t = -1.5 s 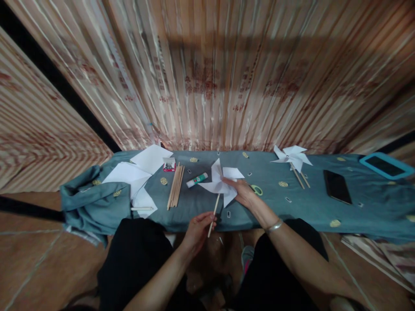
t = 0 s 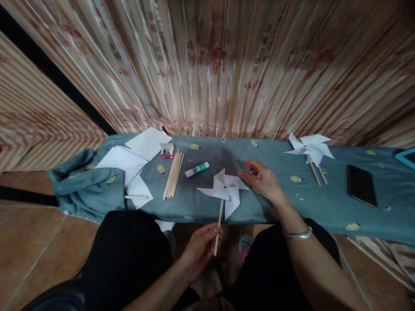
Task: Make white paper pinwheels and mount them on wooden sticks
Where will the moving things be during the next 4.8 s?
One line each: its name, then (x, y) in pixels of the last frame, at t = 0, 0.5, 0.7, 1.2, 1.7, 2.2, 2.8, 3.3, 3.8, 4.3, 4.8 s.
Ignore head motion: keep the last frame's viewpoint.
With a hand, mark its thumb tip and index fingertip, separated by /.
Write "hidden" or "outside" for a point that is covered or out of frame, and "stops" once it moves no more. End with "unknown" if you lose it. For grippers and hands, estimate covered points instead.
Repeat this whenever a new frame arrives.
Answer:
white paper pinwheel on wooden stick: (224, 188) (222, 191) (222, 192) (222, 192) (221, 192) (220, 191) (221, 191) (221, 191) (218, 184) (217, 139) (217, 144)
left hand: (222, 229)/(219, 227) (222, 229)/(221, 228) (221, 230)/(220, 227) (220, 228)/(221, 226) (219, 226)/(223, 226) (219, 223)/(224, 225) (224, 222)/(229, 226) (224, 224)/(229, 227) (221, 226)/(224, 224) (218, 180)/(218, 178) (219, 183)/(219, 181)
right hand: (237, 173)/(241, 165) (223, 186)/(225, 177) (223, 191)/(225, 184) (223, 191)/(224, 185) (223, 192)/(224, 184) (222, 192)/(226, 185) (222, 191)/(224, 187) (222, 192)/(225, 185) (233, 157)/(234, 155) (236, 161)/(231, 158) (228, 163)/(227, 162)

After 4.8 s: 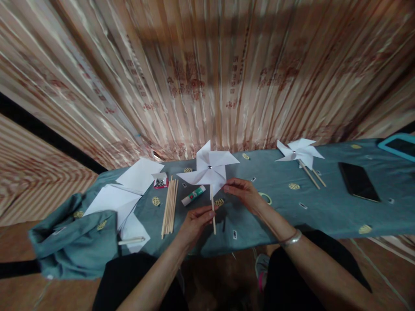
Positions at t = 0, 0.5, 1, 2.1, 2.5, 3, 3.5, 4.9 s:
white paper pinwheel on wooden stick: (210, 169) (213, 170) (214, 172) (216, 174) (212, 172) (212, 172) (213, 172) (221, 175)
right hand: (224, 188)/(224, 185) (225, 188)/(226, 187) (222, 193)/(227, 199) (239, 179)/(237, 181) (229, 188)/(229, 195) (219, 199)/(219, 204) (217, 206)/(219, 213) (244, 176)/(245, 178)

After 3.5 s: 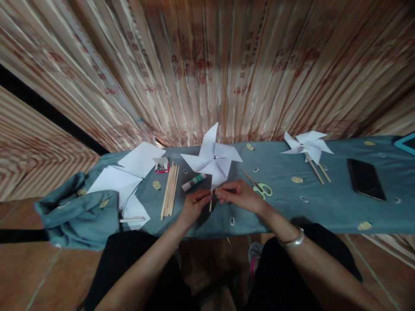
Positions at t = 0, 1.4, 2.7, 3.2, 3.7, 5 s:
white paper pinwheel on wooden stick: (215, 159) (222, 162) (232, 169) (222, 163) (220, 162) (226, 165)
left hand: (213, 197)/(215, 193) (215, 200)/(217, 196) (220, 206)/(222, 203) (217, 201)/(218, 197) (215, 199)/(217, 195) (217, 203)/(219, 198)
right hand: (216, 192)/(217, 200) (247, 164)/(247, 166) (234, 175)/(234, 172) (236, 174)/(235, 174) (227, 181)/(227, 186) (251, 163)/(250, 162)

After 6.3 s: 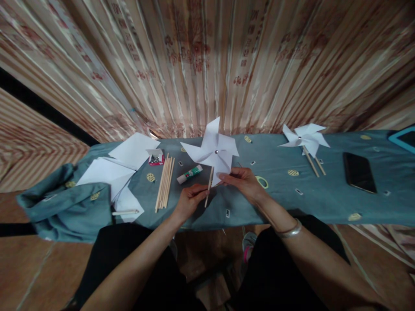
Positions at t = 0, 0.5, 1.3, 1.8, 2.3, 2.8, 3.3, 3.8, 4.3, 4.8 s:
right hand: (219, 177)/(219, 179) (212, 185)/(214, 190) (240, 159)/(239, 161) (236, 163)/(234, 166) (228, 170)/(228, 176) (218, 176)/(218, 180) (212, 184)/(212, 189) (241, 158)/(239, 153) (235, 163)/(235, 167) (228, 169)/(229, 174)

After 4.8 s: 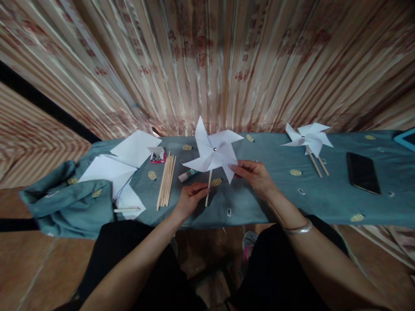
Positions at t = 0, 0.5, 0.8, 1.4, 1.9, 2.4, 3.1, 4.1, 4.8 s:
white paper pinwheel on wooden stick: (215, 151) (216, 152) (217, 152) (215, 151) (222, 154) (220, 154) (223, 155) (220, 154) (218, 153)
right hand: (230, 167)/(231, 173) (220, 175)/(221, 179) (217, 178)/(216, 181) (240, 161)/(240, 166) (242, 157)/(241, 158) (240, 160)/(239, 163) (244, 159)/(243, 160) (232, 167)/(231, 169) (232, 167)/(230, 176)

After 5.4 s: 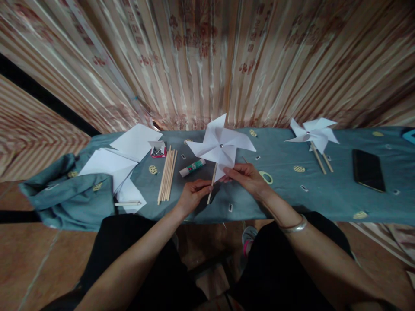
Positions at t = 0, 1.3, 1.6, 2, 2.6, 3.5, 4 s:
right hand: (223, 170)/(221, 179) (214, 175)/(216, 186) (237, 161)/(237, 171) (250, 149)/(246, 151) (245, 155)/(242, 157) (233, 161)/(232, 168) (217, 180)/(219, 182)

